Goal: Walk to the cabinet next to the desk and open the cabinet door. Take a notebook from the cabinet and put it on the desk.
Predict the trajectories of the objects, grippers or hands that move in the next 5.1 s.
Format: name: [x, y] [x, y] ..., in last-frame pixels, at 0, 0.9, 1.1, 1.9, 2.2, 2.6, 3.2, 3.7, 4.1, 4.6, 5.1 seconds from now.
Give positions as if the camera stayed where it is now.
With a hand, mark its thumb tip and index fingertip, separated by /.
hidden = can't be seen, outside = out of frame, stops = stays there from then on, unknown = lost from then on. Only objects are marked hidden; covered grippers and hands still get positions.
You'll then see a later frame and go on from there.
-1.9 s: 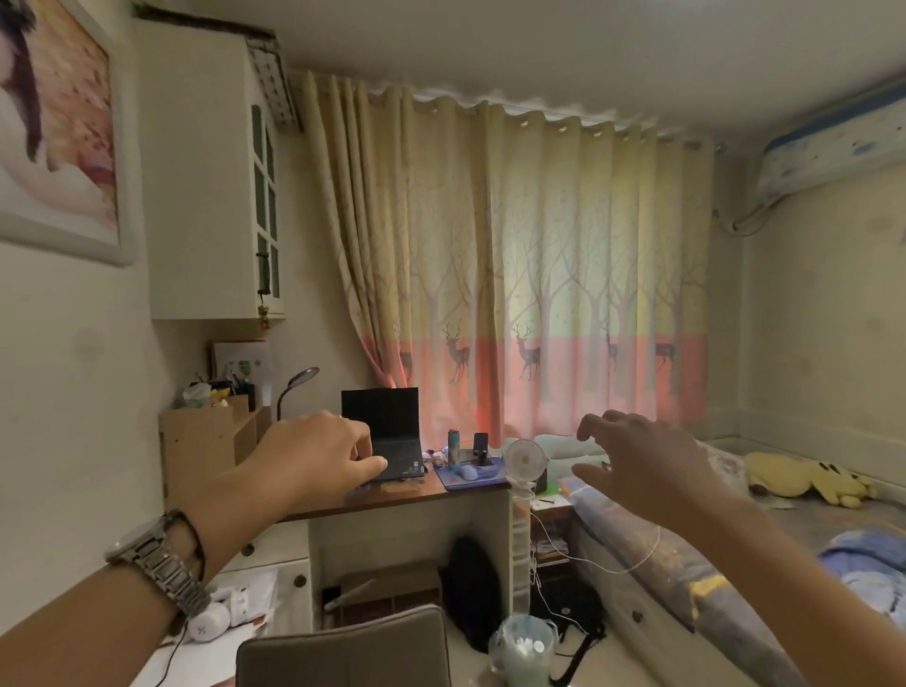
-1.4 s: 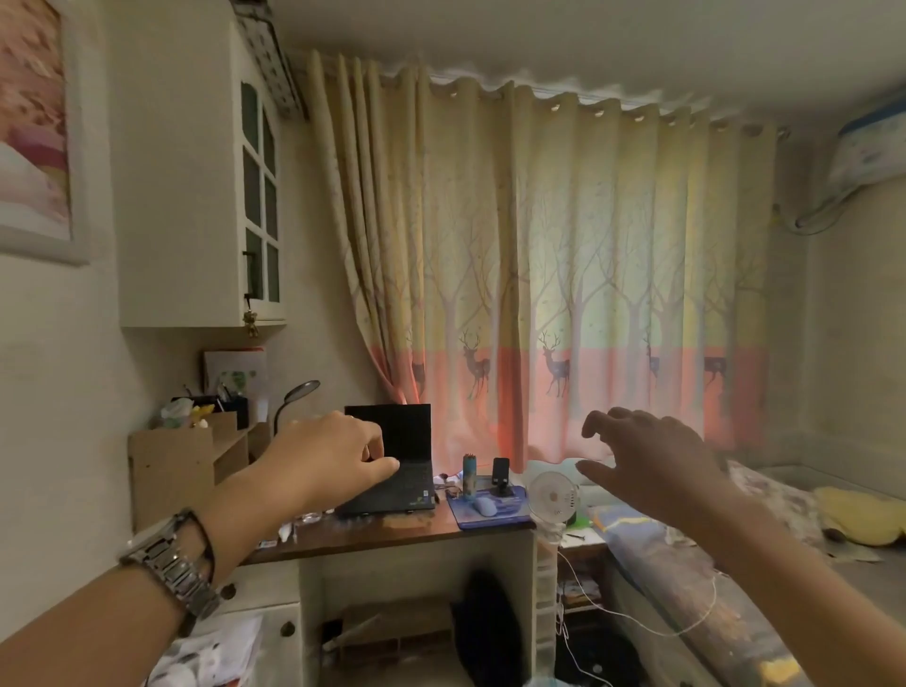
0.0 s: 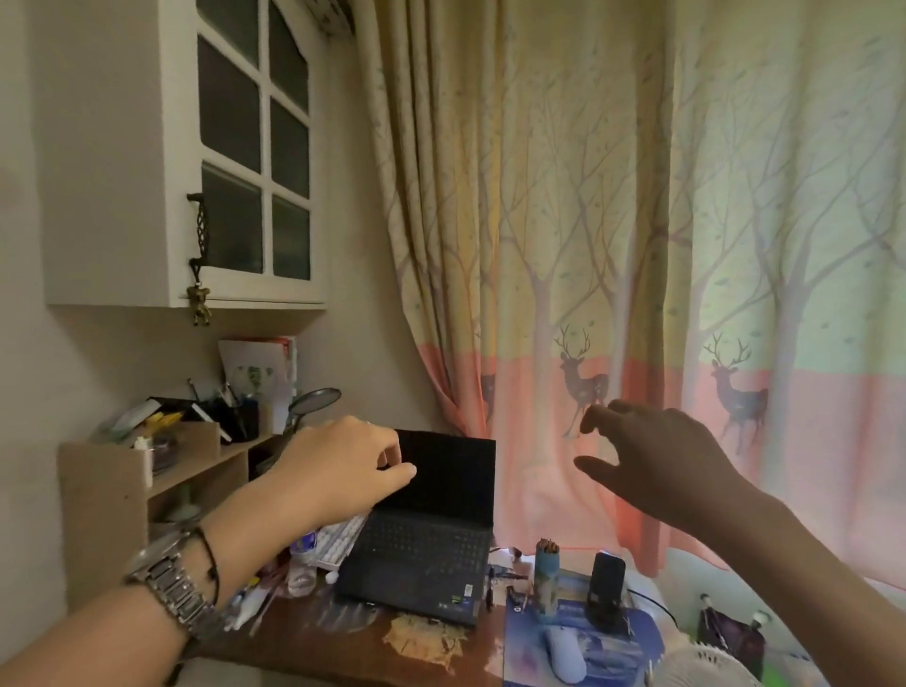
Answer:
white cabinet door with glass panes: [263, 142] [263, 142] [263, 142] [263, 142] [263, 142] [263, 142] [264, 186] [266, 186] [282, 176] [339, 184] [364, 205]
left hand: [421, 461]/[403, 462] [347, 391]/[332, 397] [351, 385]/[337, 391] [317, 352]/[302, 357] [291, 340]/[275, 344] [219, 294]/[207, 295] [184, 280]/[177, 252] [200, 281]/[192, 250] [268, 284]/[261, 250] [356, 294]/[338, 250] [389, 295]/[386, 262]
right hand: [565, 448]/[569, 414] [417, 385]/[421, 373] [416, 380]/[420, 367] [374, 348]/[371, 336] [339, 342]/[336, 331] [239, 302]/[237, 285] [196, 254]/[205, 237] [209, 255]/[217, 236] [275, 259]/[283, 240] [357, 264]/[361, 248] [392, 281]/[393, 252]

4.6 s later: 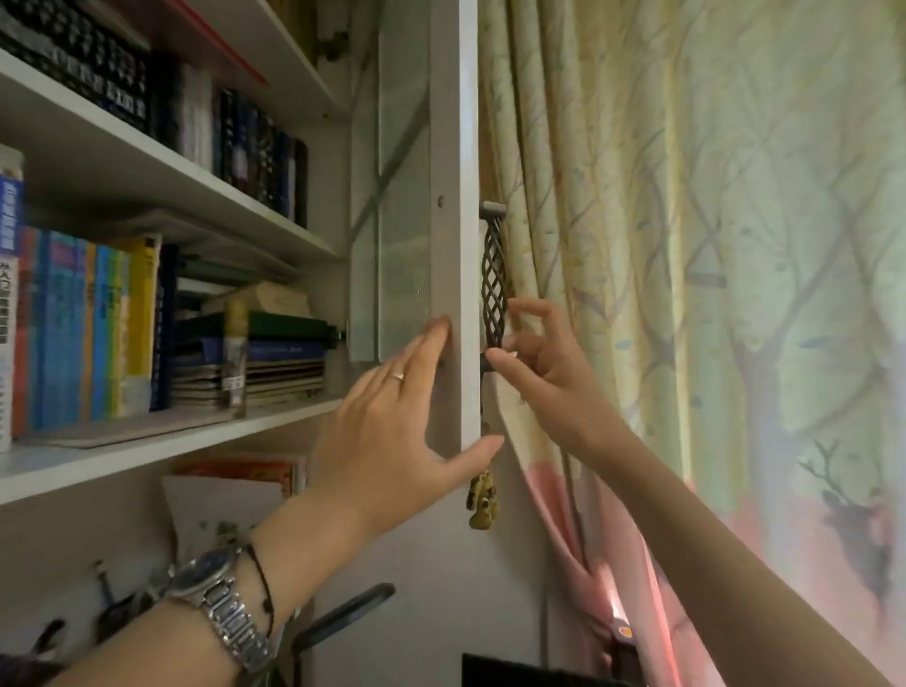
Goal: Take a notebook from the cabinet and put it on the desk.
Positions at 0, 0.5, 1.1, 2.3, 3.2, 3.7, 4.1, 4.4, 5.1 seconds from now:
white cabinet door with glass panes: [411, 177] [461, 220] [497, 243] [433, 293] stops
beige plaid notebook: [130, 428] [130, 428] [130, 428] [130, 428] [130, 428] [176, 424] [241, 390] [293, 418] outside
left hand: [510, 441]/[450, 314] [556, 418]/[541, 338] [611, 399]/[598, 340] [271, 442]/[250, 415] [170, 439]/[133, 426] [175, 422]/[162, 409] [193, 359]/[180, 320] [202, 410]/[189, 370] [453, 643]/[462, 566]
right hand: [491, 348]/[501, 306] [573, 386]/[578, 313] [637, 379]/[645, 329] [365, 443]/[360, 407] [254, 449]/[242, 397] [224, 438]/[213, 407] [266, 402]/[278, 396] [312, 440]/[311, 441] [471, 665]/[487, 666]

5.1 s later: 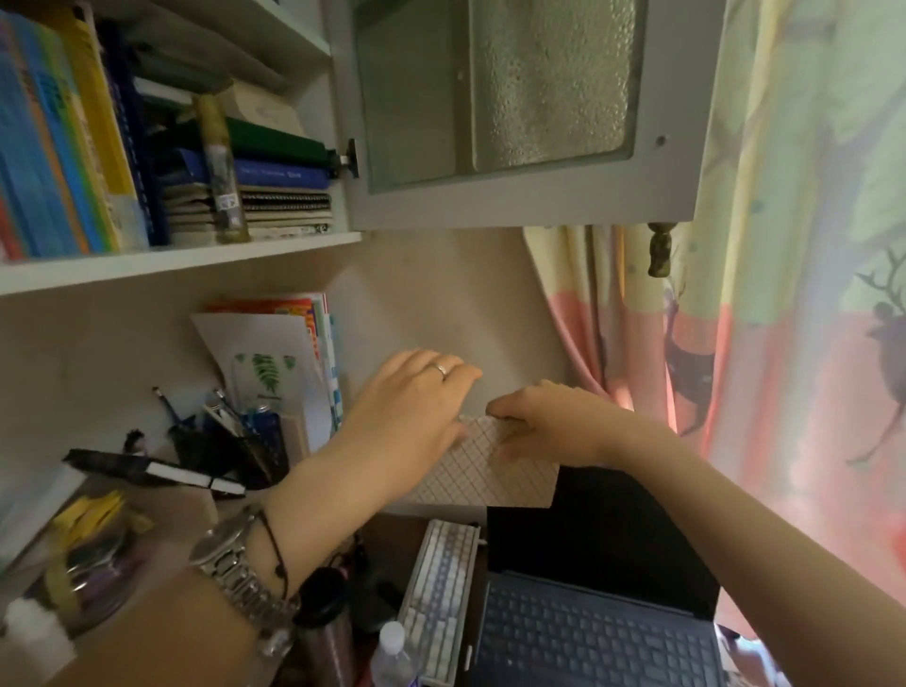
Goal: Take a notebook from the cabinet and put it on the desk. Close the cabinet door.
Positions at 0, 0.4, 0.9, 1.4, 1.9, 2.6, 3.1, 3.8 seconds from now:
beige plaid notebook: [478, 467] [586, 524] [649, 629] outside outside outside outside hidden
left hand: [476, 427]/[484, 365] [568, 492]/[561, 471] [597, 620]/[597, 611] outside outside outside outside [589, 480]/[559, 457]
right hand: [494, 446]/[509, 446] [590, 503]/[588, 492] [670, 622]/[693, 530] outside outside outside outside [744, 466]/[732, 432]

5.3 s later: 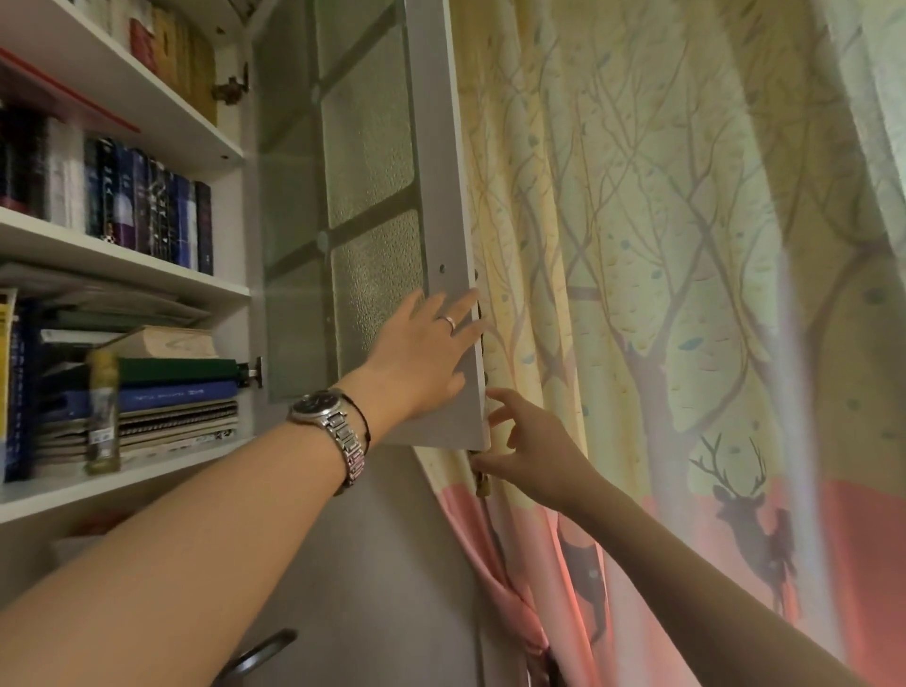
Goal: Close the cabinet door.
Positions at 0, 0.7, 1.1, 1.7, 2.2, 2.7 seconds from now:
white cabinet door with glass panes: [361, 227] [249, 238] [81, 202] [2, 217] outside outside
left hand: [469, 363]/[490, 306] [299, 382]/[295, 322] [74, 401]/[79, 317] outside outside outside
right hand: [473, 452]/[477, 384] [273, 470]/[311, 381] [48, 506]/[146, 365] outside outside outside

